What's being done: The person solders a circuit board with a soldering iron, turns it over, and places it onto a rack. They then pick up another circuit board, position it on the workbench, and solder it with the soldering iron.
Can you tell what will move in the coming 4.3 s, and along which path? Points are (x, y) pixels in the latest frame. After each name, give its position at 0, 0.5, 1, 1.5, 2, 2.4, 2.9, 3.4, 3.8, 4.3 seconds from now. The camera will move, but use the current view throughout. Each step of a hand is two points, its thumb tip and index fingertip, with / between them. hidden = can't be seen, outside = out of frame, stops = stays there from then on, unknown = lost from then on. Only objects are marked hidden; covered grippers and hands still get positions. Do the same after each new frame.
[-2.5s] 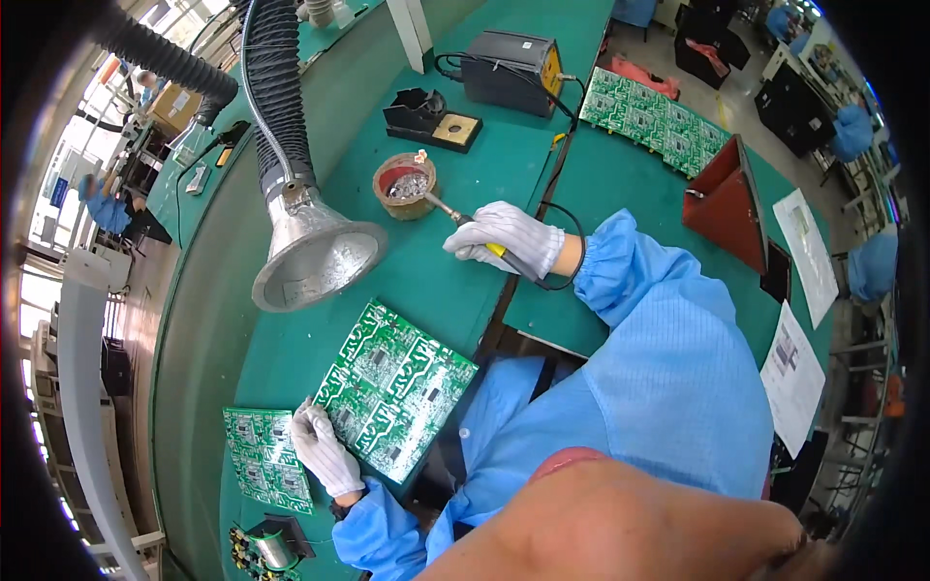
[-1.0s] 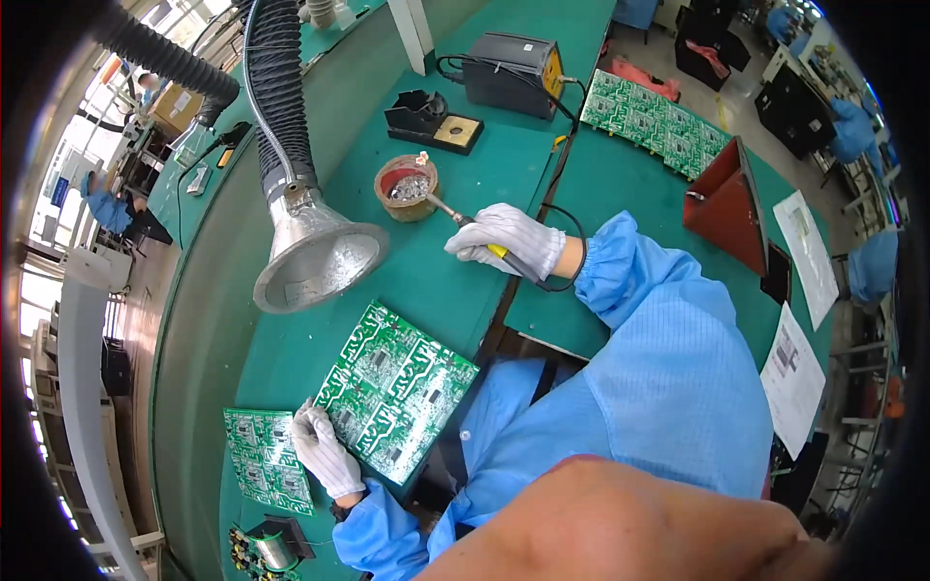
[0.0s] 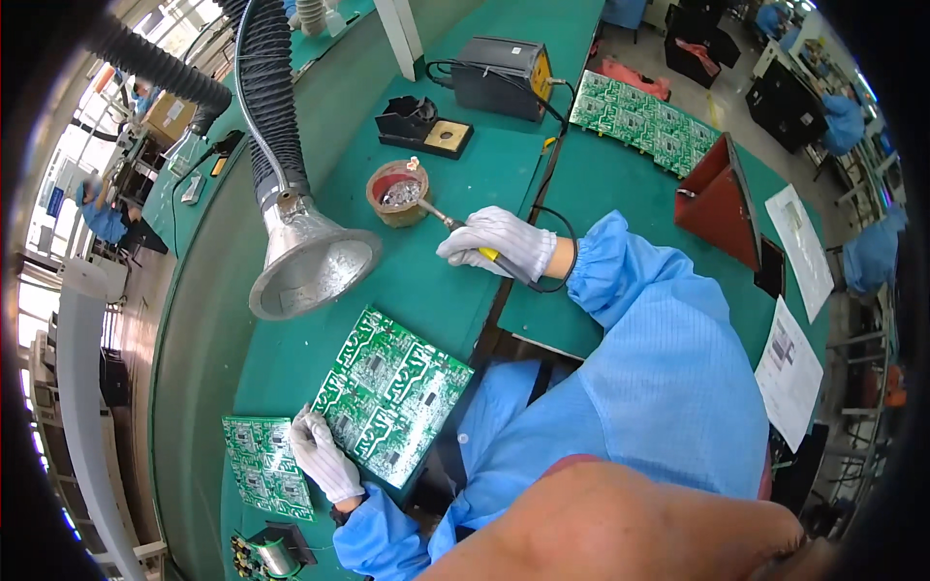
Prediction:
soldering iron with yellow and grey handle: (487, 253) (496, 242) (503, 246) (502, 251) (466, 281) (472, 318) (458, 345) (476, 449) (448, 459) (444, 462)
green circuit board panel: (389, 397) (389, 397) (389, 397) (389, 397) (389, 397) (389, 396) (371, 381) stops
strand of solder wire: hidden (319, 549) (322, 546) (325, 543) (322, 543) (342, 552) stops
left hand: (314, 416)/(311, 412) (317, 415)/(315, 409) (316, 414)/(315, 410) (318, 411)/(312, 408) (312, 431)/(307, 419) (362, 461)/(355, 453) (352, 450)/(347, 445) (368, 453)/(342, 443) (370, 452)/(340, 443) (369, 453)/(361, 451)
right hand: (465, 264)/(451, 255) (465, 251)/(455, 246) (475, 254)/(460, 248) (469, 257)/(458, 249) (436, 289)/(429, 285) (448, 340)/(433, 326) (430, 362)/(402, 353) (438, 434)/(413, 430) (419, 434)/(393, 434) (415, 439)/(391, 433)

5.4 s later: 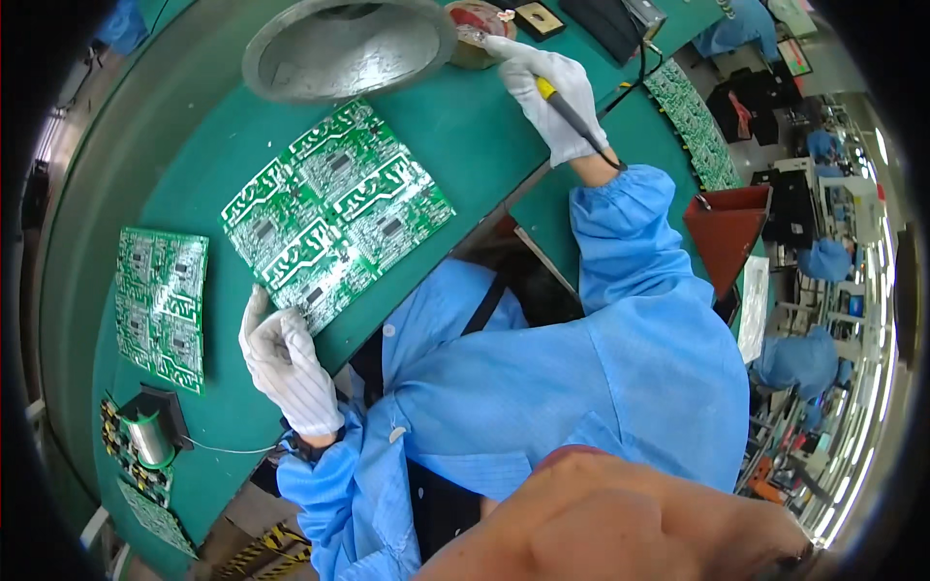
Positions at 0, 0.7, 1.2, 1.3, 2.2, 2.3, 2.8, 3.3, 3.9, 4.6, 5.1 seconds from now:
soldering iron with yellow and grey handle: (546, 90) (502, 286) (547, 219) (553, 207) (538, 169) (537, 168) (535, 171) (535, 171) (540, 166) (539, 175) (532, 210)
strand of solder wire: (235, 450) (237, 450) (242, 449) (243, 447) (239, 457) (236, 458) (234, 453) (239, 442) (241, 443) (242, 441) (244, 376)
left hand: (291, 316)/(267, 299) (291, 313)/(283, 306) (290, 313)/(283, 311) (290, 312)/(281, 310) (290, 311)/(285, 311) (292, 313)/(291, 316) (266, 324)/(266, 320) (276, 309)/(270, 302) (282, 304)/(270, 301) (282, 303)/(271, 300) (376, 209)/(361, 207)
right hand: (508, 76)/(496, 46) (442, 267)/(408, 275) (506, 204)/(475, 208) (509, 188)/(476, 190) (501, 145)/(463, 144) (496, 143)/(463, 140) (501, 149)/(461, 144) (503, 148)/(461, 145) (499, 142)/(462, 132) (505, 148)/(468, 135) (478, 206)/(457, 195)

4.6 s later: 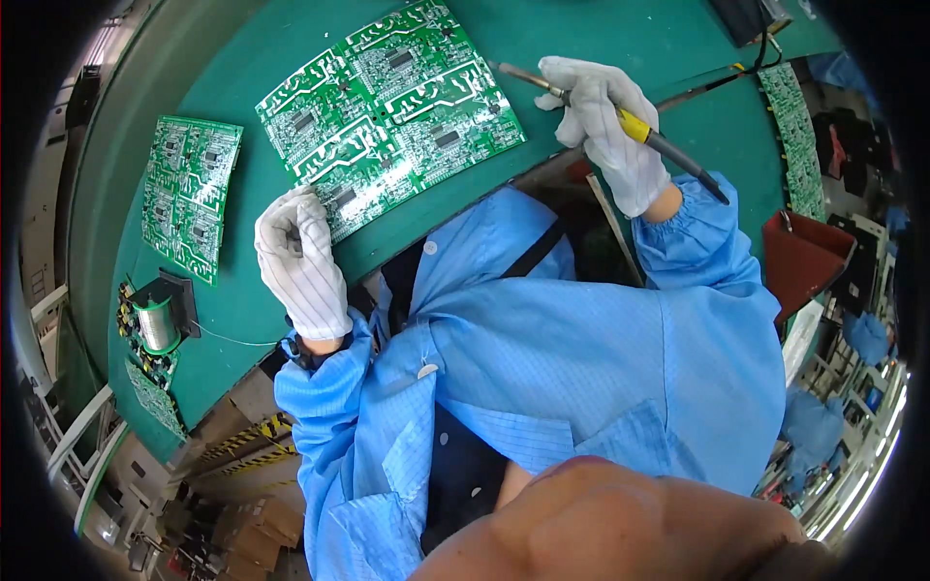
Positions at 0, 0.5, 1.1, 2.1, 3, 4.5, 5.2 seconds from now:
soldering iron with yellow and grey handle: (631, 125) (613, 161) (612, 149) (618, 140) (668, 83) (536, 165) (405, 333)
strand of solder wire: (240, 341) (253, 275) (253, 276) (254, 275) (248, 307) (233, 360) (236, 361)
left hand: (310, 203)/(302, 198) (434, 117)/(418, 112) (442, 114)/(421, 111) (436, 114)/(419, 109) (374, 181)/(366, 187) (313, 214)/(324, 217) (326, 239)/(332, 196)
right hand: (598, 83)/(557, 58) (553, 139)/(531, 120) (555, 128)/(525, 120) (561, 117)/(526, 111) (640, 34)/(595, 29) (476, 152)/(447, 130) (375, 283)/(341, 278)

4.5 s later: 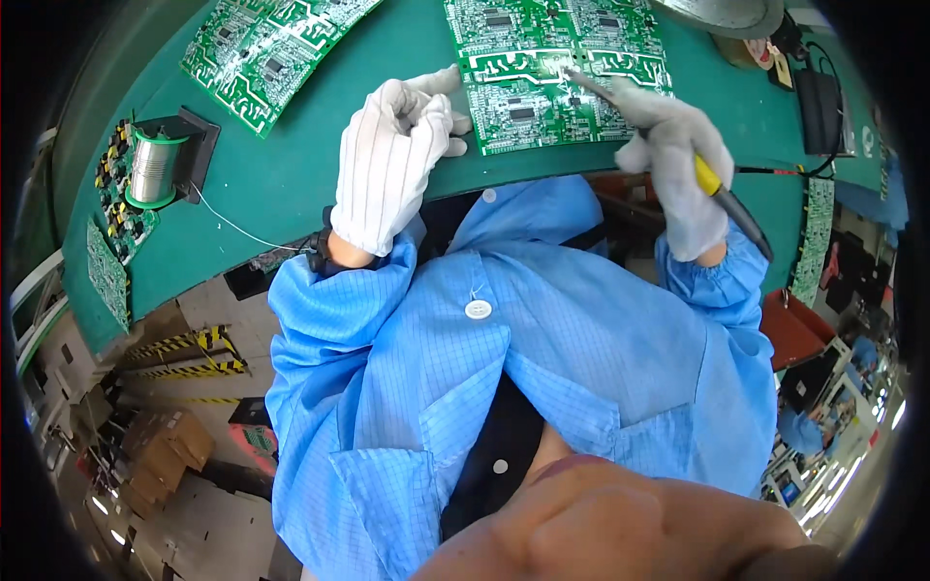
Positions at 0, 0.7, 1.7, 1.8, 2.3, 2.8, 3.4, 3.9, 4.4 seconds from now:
soldering iron with yellow and grey handle: (702, 171) (520, 265) (557, 267) (617, 242) (747, 198) (763, 190) (764, 167) (747, 150) (705, 144)
strand of solder wire: (250, 237) (248, 241) (245, 242) (246, 242) (258, 241) (264, 235) stops
left hand: (445, 102)/(440, 113) (444, 135)/(459, 97) (444, 135)/(460, 100) (444, 136)/(459, 100) (450, 134)/(456, 93) (455, 127)/(450, 95) (453, 131)/(444, 140) (455, 132)/(442, 144) (456, 131)/(449, 118)
right hand: (668, 136)/(629, 102) (496, 202)/(475, 179) (524, 201)/(507, 177) (573, 182)/(558, 158) (717, 143)/(689, 121) (739, 136)/(711, 113) (759, 129)/(724, 84) (738, 117)/(710, 79) (673, 118)/(677, 98)

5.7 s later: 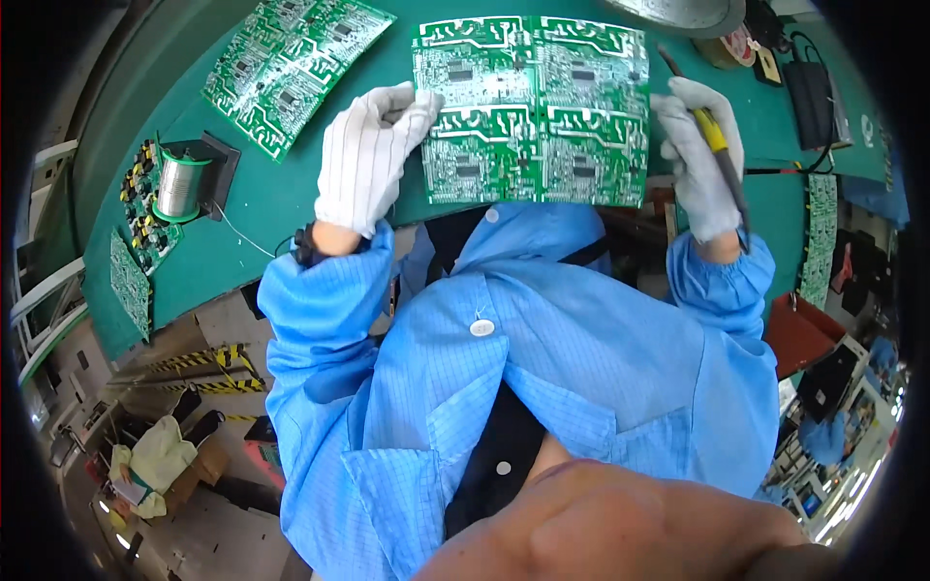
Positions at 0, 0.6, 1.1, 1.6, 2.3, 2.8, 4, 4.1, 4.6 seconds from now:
soldering iron with yellow and grey handle: (711, 134) (735, 172) (722, 194) (727, 211) (716, 174) (707, 143) (731, 182) (733, 187) (744, 195)
green circuit board panel: (536, 112) (564, 125) (556, 141) (560, 144) (577, 137) (605, 122) (582, 135) (579, 137) (592, 121)
strand of solder wire: (256, 247) (253, 249) (254, 266) (281, 243) (294, 246) (296, 236) (295, 244) (296, 246) (272, 256)
left hand: (436, 105)/(413, 98) (417, 131)/(413, 104) (368, 177)/(380, 198) (410, 137)/(462, 154) (491, 219)/(507, 197) (501, 125)/(551, 197) (481, 209)/(506, 167) (474, 207)/(495, 162) (480, 158)/(465, 150)
right hand: (677, 113)/(676, 87) (700, 176)/(700, 125) (681, 210)/(690, 149) (698, 237)/(697, 170) (675, 162)/(698, 127) (683, 124)/(687, 98) (697, 157)/(719, 132) (698, 161)/(721, 136) (710, 173)/(731, 148)

